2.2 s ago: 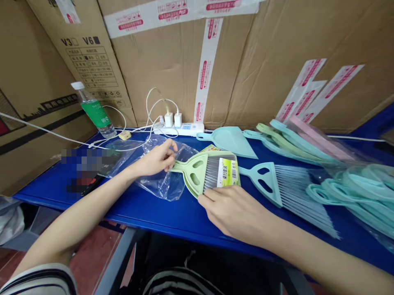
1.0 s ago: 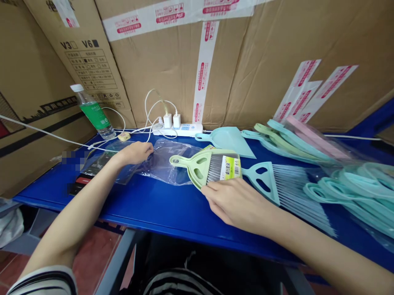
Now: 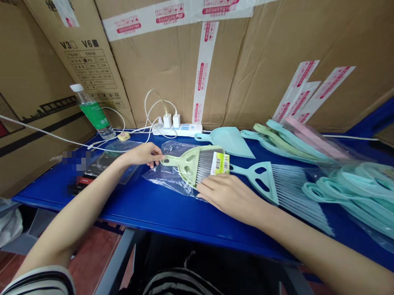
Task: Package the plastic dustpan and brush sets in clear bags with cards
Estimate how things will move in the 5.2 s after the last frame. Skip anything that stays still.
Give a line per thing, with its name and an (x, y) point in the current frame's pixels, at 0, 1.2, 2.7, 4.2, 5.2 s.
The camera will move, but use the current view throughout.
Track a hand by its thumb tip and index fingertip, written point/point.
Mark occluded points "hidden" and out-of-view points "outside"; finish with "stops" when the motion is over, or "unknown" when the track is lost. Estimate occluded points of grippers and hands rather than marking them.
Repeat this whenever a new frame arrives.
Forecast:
green dustpan and brush set: (196, 166) (188, 169) (186, 169) (176, 170) (173, 178)
clear plastic bag: (176, 172) (175, 173) (176, 173) (178, 181) (176, 193)
yellow-green printed label card: (220, 169) (207, 179) (201, 173) (187, 178) (178, 190)
left hand: (167, 160)/(159, 165) (157, 155)/(156, 160) (156, 154)/(155, 161) (143, 149)/(153, 151) (156, 148)/(156, 148)
right hand: (200, 187)/(203, 195) (202, 178)/(201, 172) (197, 195)/(201, 206) (215, 173)/(206, 178) (205, 202)/(207, 210)

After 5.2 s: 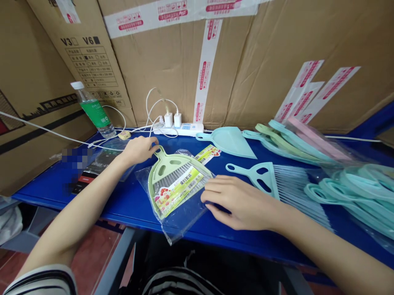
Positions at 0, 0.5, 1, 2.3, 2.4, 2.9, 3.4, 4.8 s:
green dustpan and brush set: (174, 177) (176, 175) (178, 176) (186, 172) (186, 172) (187, 171) (194, 171) (193, 171)
clear plastic bag: (177, 193) (182, 193) (183, 190) (185, 186) (186, 186) (188, 187) (195, 188) (194, 187)
yellow-green printed label card: (179, 189) (180, 189) (181, 189) (183, 182) (183, 182) (186, 181) (194, 180) (193, 182)
left hand: (157, 147)/(157, 147) (160, 149)/(164, 145) (166, 152)/(171, 149) (173, 198)/(191, 164) unknown
right hand: (207, 202)/(208, 210) (208, 184)/(205, 184) (206, 186)/(197, 173) (205, 184)/(198, 168) (205, 178)/(199, 164) (211, 177)/(199, 167) (221, 176)/(209, 165) (205, 191)/(213, 197)

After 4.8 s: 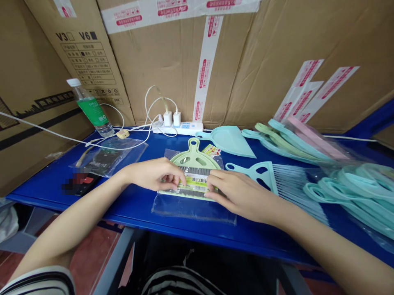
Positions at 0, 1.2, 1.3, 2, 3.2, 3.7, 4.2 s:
left hand: (179, 189)/(182, 192) (192, 178)/(192, 181) (193, 178)/(192, 181) (180, 189)/(184, 193) (168, 195)/(171, 197) (171, 192)/(174, 195) (168, 192)/(170, 196)
right hand: (205, 190)/(213, 197) (206, 178)/(210, 187) (205, 178)/(209, 189) (206, 185)/(209, 188) (227, 199)/(220, 206) (231, 197)/(224, 206) (217, 189)/(220, 198)

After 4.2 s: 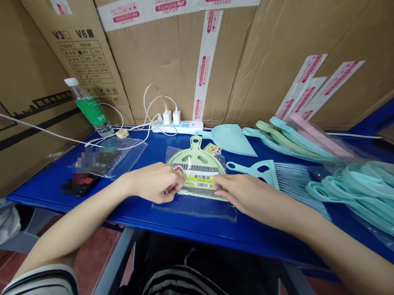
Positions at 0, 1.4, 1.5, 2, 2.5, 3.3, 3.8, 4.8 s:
clear plastic bag: (196, 184) (196, 179) (196, 176) (196, 174) stops
left hand: (168, 192)/(170, 197) (164, 196)/(168, 201) (165, 188)/(168, 193) (177, 187)/(172, 185) (177, 197)/(171, 191) (178, 191)/(172, 189) (179, 185)/(175, 183) (169, 181)/(179, 181)
right hand: (217, 189)/(221, 198) (214, 192)/(216, 200) (211, 189)/(215, 201) (211, 192)/(218, 201) (210, 191)/(218, 200) (214, 187)/(218, 193) (214, 184)/(206, 181) (220, 185)/(203, 182)

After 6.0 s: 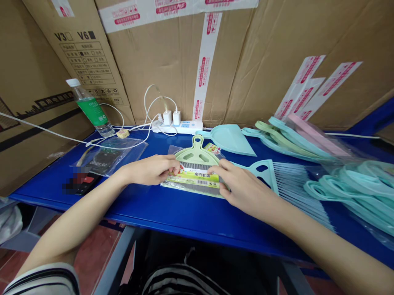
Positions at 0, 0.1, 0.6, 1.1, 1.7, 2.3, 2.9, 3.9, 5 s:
left hand: (164, 172)/(175, 178) (164, 172)/(175, 178) (162, 172)/(174, 180) (172, 175)/(184, 182) (175, 178)/(191, 183) (174, 178)/(186, 183) (173, 179)/(190, 183) (171, 179)/(190, 184) (167, 173)/(179, 185)
right hand: (223, 182)/(209, 179) (223, 182)/(210, 179) (226, 181)/(210, 180) (221, 182)/(194, 182) (220, 181)/(197, 185) (219, 185)/(196, 185) (217, 185)/(194, 185) (219, 184)/(194, 185) (221, 183)/(210, 191)

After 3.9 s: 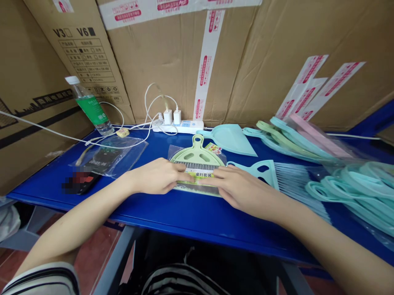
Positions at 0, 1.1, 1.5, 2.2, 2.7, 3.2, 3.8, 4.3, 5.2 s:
left hand: (172, 179)/(191, 184) (168, 173)/(179, 185) (165, 173)/(174, 185) (168, 172)/(166, 183) (172, 178)/(189, 182) (170, 179)/(190, 186) (168, 177)/(183, 186) stops
right hand: (220, 184)/(195, 185) (223, 183)/(211, 191) (225, 180)/(222, 194) (225, 180)/(224, 194) (219, 182)/(210, 189) (220, 184)/(208, 189) (225, 179)/(224, 192) (222, 180)/(219, 192) (222, 180)/(212, 188)

